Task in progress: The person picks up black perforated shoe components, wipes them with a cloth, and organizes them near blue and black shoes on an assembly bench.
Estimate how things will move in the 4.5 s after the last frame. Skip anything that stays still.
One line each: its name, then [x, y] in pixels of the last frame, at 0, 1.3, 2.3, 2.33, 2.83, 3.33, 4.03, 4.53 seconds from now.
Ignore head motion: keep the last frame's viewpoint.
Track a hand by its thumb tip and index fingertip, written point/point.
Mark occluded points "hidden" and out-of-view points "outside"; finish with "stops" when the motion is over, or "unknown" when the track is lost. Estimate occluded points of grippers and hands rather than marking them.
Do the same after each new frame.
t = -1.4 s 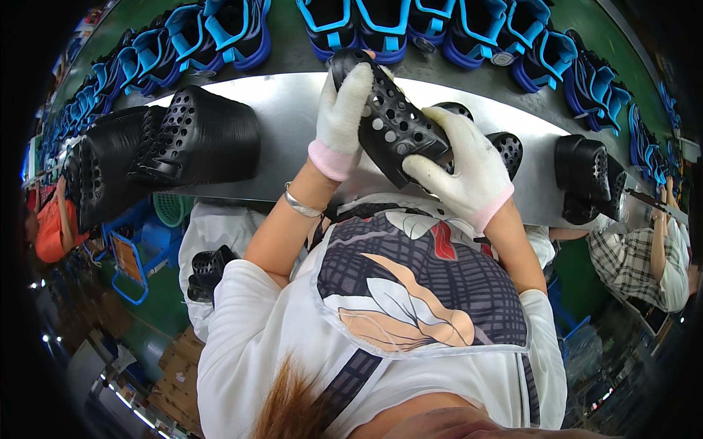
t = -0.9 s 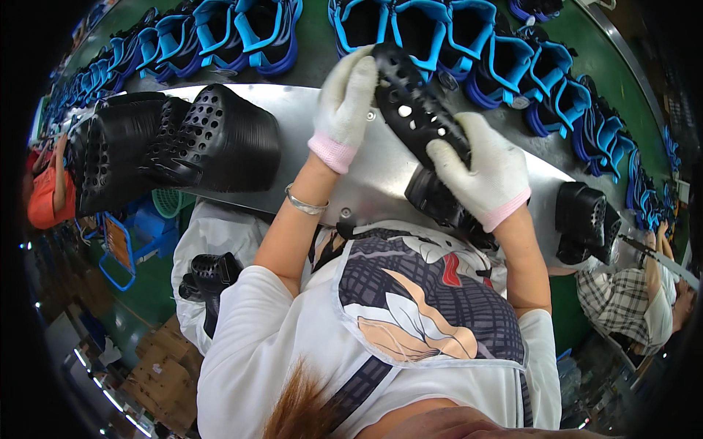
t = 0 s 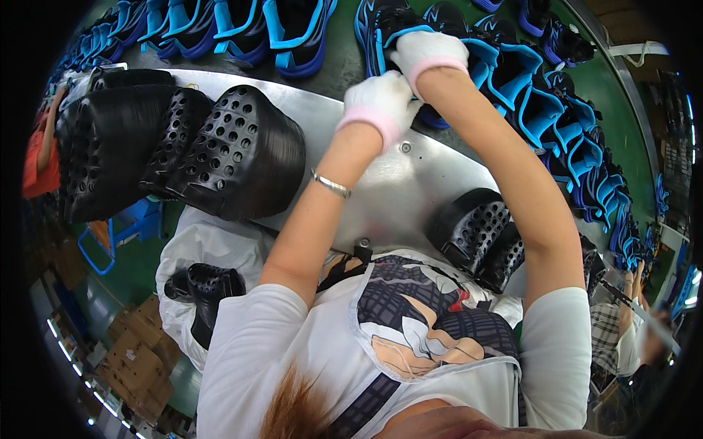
black perforated shoe insert: [477, 230] [477, 230] [477, 230] [477, 230] [487, 224] [471, 227] [477, 200] [467, 188]
blue and black sneaker: [387, 38] [376, 42] [330, 33] stops
left hand: [415, 101]/[401, 94] [393, 84]/[374, 83] [435, 148]/[445, 124] [437, 152]/[447, 129] [447, 169]/[453, 152] [471, 152]/[488, 169] [478, 139]/[477, 130] [474, 119]/[468, 109]
right hand: [403, 58]/[411, 59] [429, 110]/[427, 100] [460, 260]/[486, 229] [459, 257]/[484, 229] [462, 252]/[484, 239] [453, 278]/[481, 253] [463, 227]/[478, 212] [461, 204]/[474, 194]

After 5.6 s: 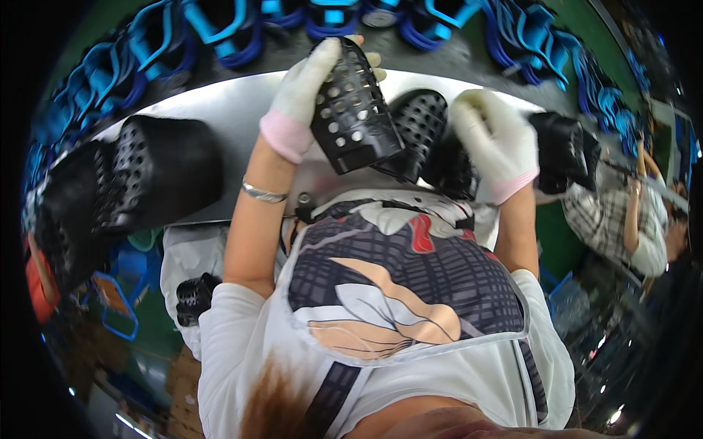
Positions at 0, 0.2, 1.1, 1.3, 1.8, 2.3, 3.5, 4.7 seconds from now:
black perforated shoe insert: [351, 108] [419, 149] [379, 152] stops
black perforated shoe insert: [459, 170] [459, 170] [472, 141] [427, 116] [296, 23] [255, 2] hidden hidden
blue and black sneaker: [225, 26] [225, 26] [225, 26] [225, 26] [225, 26] [193, 12] [185, 22] [178, 23]
left hand: [330, 40]/[363, 44] [439, 93]/[447, 95] [417, 95]/[400, 58] [433, 70]/[450, 90] [283, 8]/[304, 2] [225, 34]/[216, 33] [236, 35]/[237, 49] [211, 31]/[208, 44]
right hand: [452, 111]/[459, 108] [498, 163]/[503, 152] [464, 193]/[487, 147] [440, 192]/[462, 118] [343, 76]/[369, 54] [306, 24]/[350, 21] [188, 30]/[206, 19] [225, 15]/outside

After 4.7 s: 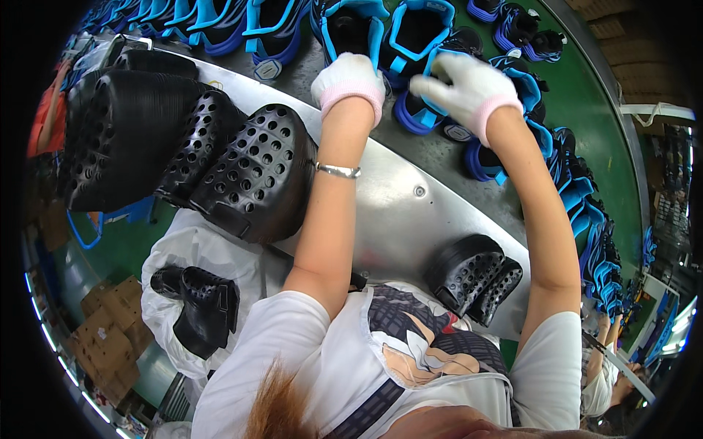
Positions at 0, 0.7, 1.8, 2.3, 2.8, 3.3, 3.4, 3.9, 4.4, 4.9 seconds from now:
black perforated shoe insert: [470, 277] [470, 277] [484, 291] [484, 251] [471, 217] [455, 164] [446, 155] [445, 92] [419, 76] hidden
blue and black sneaker: [349, 33] [305, 27] stops
blue and black sneaker: [417, 38] [449, 62] [454, 86] [441, 76] [441, 76] [441, 76] [441, 76] [416, 60] [402, 67] [400, 57]
blue and black sneaker: [437, 93] [504, 114] [477, 113] stops
left hand: [374, 72]/[359, 77] [446, 102]/[423, 97] [457, 122]/[442, 93] [484, 183]/[499, 184] [464, 151]/[459, 137] [433, 101]/[446, 100] [422, 92]/[436, 94] [428, 125]/[426, 111] [432, 125]/[427, 110] [431, 121]/[412, 116]
right hand: [414, 84]/[437, 78] [486, 152]/[501, 142] [461, 312]/[485, 286] [471, 298]/[503, 253] [448, 239]/[483, 205] [437, 201]/[466, 199] [436, 192]/[467, 191] [466, 96]/[494, 97] [417, 60]/[452, 68] [399, 60]/[418, 61]

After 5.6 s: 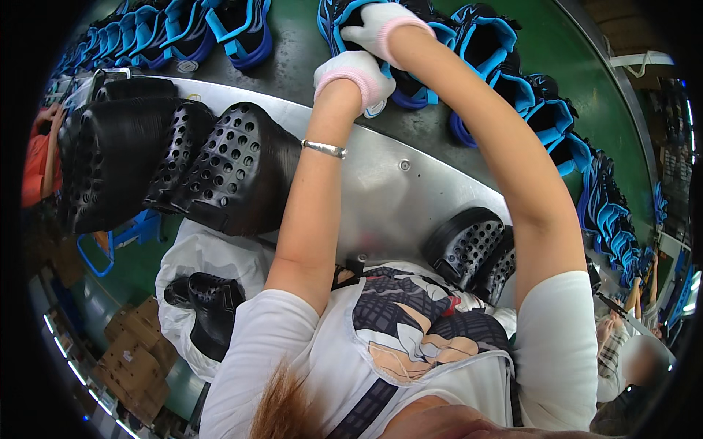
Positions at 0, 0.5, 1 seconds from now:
blue and black sneaker: [351, 31] [340, 21] [334, 24]
left hand: [383, 82]/[370, 83] [376, 43]/[351, 63] [366, 62]/[347, 57]
right hand: [357, 36]/[359, 31] [449, 73]/[465, 67] [469, 87]/[485, 85]

